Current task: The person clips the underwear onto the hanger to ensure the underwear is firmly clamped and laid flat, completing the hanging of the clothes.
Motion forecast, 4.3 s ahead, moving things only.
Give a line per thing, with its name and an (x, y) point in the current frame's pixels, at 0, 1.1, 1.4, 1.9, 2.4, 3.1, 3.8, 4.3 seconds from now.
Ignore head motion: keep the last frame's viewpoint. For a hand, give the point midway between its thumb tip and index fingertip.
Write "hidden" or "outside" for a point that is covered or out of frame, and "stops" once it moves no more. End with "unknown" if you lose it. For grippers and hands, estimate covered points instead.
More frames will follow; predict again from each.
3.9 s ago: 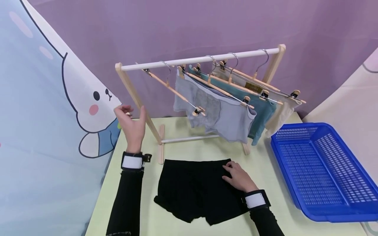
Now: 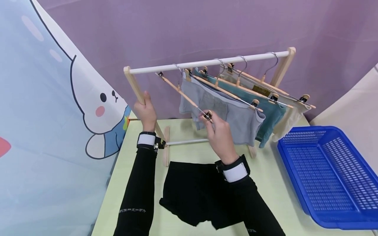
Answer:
wooden clip hanger: (180, 92) (193, 111) (194, 131) (197, 146) (199, 150) (206, 154) (206, 157) (198, 158)
left hand: (147, 99) (147, 99) (147, 99) (147, 99) (154, 128) (180, 154) (199, 153) (224, 151)
right hand: (200, 116) (214, 133) (214, 147) (215, 159) (218, 162) (227, 164) (228, 163) (222, 156)

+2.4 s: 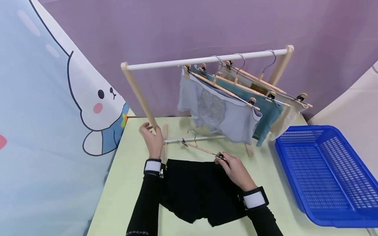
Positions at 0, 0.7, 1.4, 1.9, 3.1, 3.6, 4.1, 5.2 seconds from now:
wooden clip hanger: (197, 147) (204, 151) (204, 154) (196, 156) stops
left hand: (152, 125) (178, 151) (197, 151) (221, 149) (225, 149) (226, 149) (226, 150) (221, 146)
right hand: (215, 159) (224, 162) (225, 161) (219, 154) (227, 159) stops

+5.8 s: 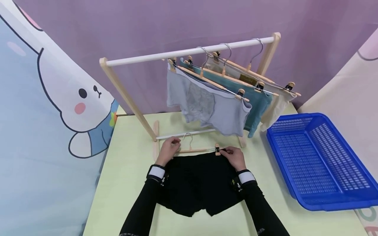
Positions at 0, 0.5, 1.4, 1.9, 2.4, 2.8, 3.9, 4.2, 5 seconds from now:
left hand: (179, 142) (166, 154) (165, 162) (166, 161) (168, 161) (167, 159) (169, 159) (169, 159) (163, 152)
right hand: (221, 150) (219, 140) (169, 151) (167, 149) (167, 148) (167, 149) (189, 146) (210, 144) (218, 152)

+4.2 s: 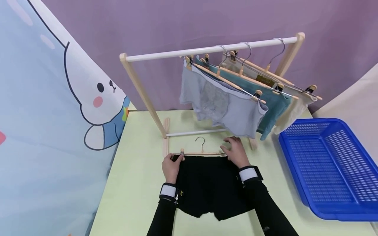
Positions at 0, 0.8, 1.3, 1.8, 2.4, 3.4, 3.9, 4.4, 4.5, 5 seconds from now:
wooden clip hanger: (203, 153) (203, 153) (206, 153) (210, 153) (210, 152) (195, 129) (194, 99) (184, 81) (183, 82) (186, 83)
black boxer underwear: (209, 185) (208, 185) (210, 185) (212, 185) (211, 184) (196, 143) (190, 116) (180, 99) (181, 101) (184, 102)
left hand: (179, 156) (173, 148) (148, 110) (150, 90) stops
right hand: (220, 144) (227, 153) (230, 156) (233, 155) (229, 154) (218, 138) (220, 117) (209, 99) (207, 99) (205, 106)

